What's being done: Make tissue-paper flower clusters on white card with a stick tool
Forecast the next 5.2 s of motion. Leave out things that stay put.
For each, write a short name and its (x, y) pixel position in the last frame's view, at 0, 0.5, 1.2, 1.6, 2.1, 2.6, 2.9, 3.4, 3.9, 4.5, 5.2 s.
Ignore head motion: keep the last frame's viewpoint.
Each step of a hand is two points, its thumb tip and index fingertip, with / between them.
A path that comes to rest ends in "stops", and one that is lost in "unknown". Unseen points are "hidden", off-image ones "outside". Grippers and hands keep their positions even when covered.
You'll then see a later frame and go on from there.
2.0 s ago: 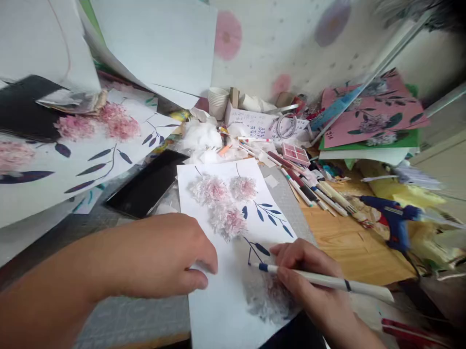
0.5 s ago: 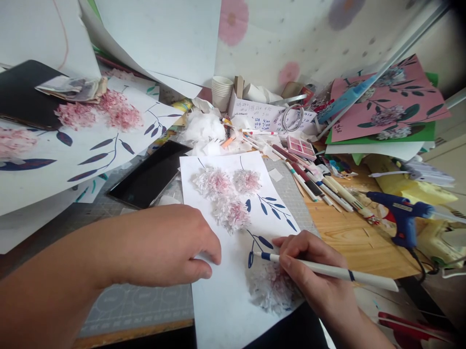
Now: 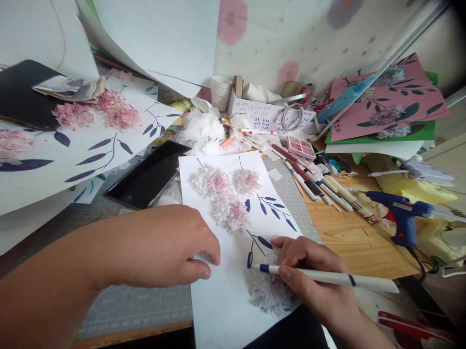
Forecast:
white marker with blue bands: (326, 277) (324, 273) (325, 270) (325, 268) (325, 280) (325, 277) (325, 274) (374, 263) (403, 316) (384, 278) (373, 295)
left hand: (204, 269)/(207, 278) (203, 268)/(204, 280) (204, 269)/(212, 278) (203, 270)/(208, 279) (200, 271)/(204, 283) (201, 265)/(205, 279) (202, 267)/(206, 281) (203, 268)/(208, 277) outside (270, 310)/(299, 276) (280, 287)/(287, 281)
right hand: (280, 263)/(288, 273) (282, 263)/(289, 275) (281, 255)/(288, 267) (282, 252)/(287, 264) (279, 270)/(289, 282) (280, 266)/(288, 277) (280, 261)/(287, 272) (340, 234)/(336, 223) (365, 284)/(352, 249) (335, 259)/(334, 268) (318, 269)/(319, 277)

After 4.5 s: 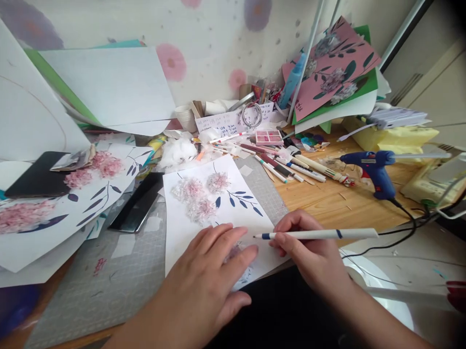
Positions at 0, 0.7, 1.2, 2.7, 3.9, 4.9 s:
white marker with blue bands: (317, 235) (306, 251) (304, 248) (310, 250) (307, 249) (303, 252)
left hand: (238, 287)/(257, 253) (240, 266)/(249, 260) (239, 266)/(248, 263) (245, 268)/(254, 259) (244, 269)/(248, 268) (243, 267)/(249, 265)
right hand: (276, 231)/(281, 239) (267, 243)/(268, 250) (266, 242)/(267, 246) (275, 241)/(273, 247) (272, 241)/(273, 248) (271, 244)/(268, 246)

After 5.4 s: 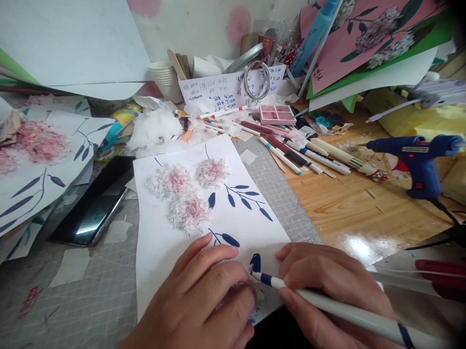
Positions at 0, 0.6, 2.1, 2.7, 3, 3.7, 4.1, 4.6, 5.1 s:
white marker with blue bands: (349, 314) (348, 314) (357, 298) (357, 293) (359, 289) (361, 291) (360, 289) (361, 311) (358, 299)
right hand: (289, 287)/(286, 296) (288, 288)/(288, 298) (290, 268)/(292, 278) (292, 267)/(294, 278) (294, 263)/(296, 275) (297, 266)/(300, 278) (294, 265)/(298, 274) (293, 291)/(300, 309) (293, 279)/(294, 289)

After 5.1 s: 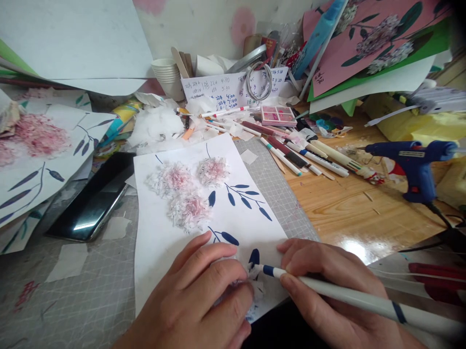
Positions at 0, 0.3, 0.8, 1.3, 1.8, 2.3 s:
white marker with blue bands: (355, 298) (353, 304) (354, 301) (359, 290) (417, 316) (355, 284)
left hand: (244, 309)/(253, 295) (244, 310)/(252, 296) (244, 311)/(255, 298) (234, 316)/(257, 300) outside outside
right hand: (292, 277)/(293, 287) (287, 280)/(291, 290) (289, 282)/(295, 299) (292, 280)/(298, 298) (344, 262)/(331, 231) (285, 260)/(292, 272)

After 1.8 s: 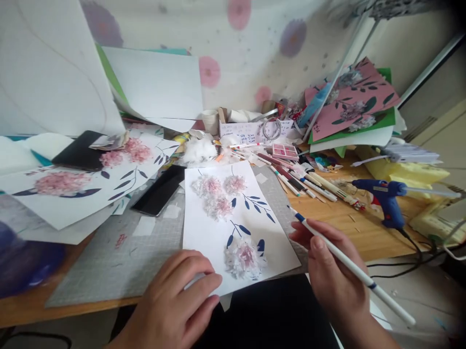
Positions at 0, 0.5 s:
white marker with blue bands: (349, 265) (323, 256)
left hand: (207, 285)/(220, 287) (215, 280)/(229, 285)
right hand: (314, 237)/(310, 223) (281, 241)/(286, 251)

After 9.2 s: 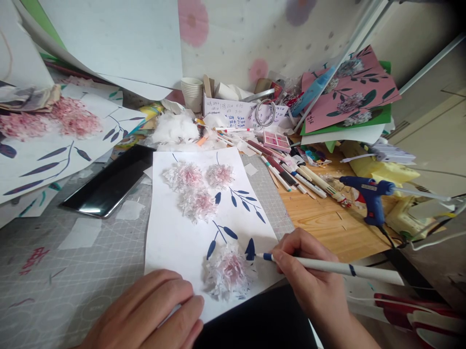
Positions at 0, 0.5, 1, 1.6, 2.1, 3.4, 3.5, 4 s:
white marker with blue bands: (329, 267) (329, 272) (363, 261) (360, 280) (339, 315) (272, 301) (273, 301) (260, 305)
white card with tissue flowers and blue leaves: (212, 223) (212, 223) (212, 223) (220, 211) stops
right hand: (277, 250)/(284, 267) (275, 255)/(283, 271) (326, 243)/(329, 250) (319, 257)/(315, 271) (294, 279)/(298, 296) (249, 279)/(252, 293) (250, 282)/(254, 295) (241, 291)/(245, 302)

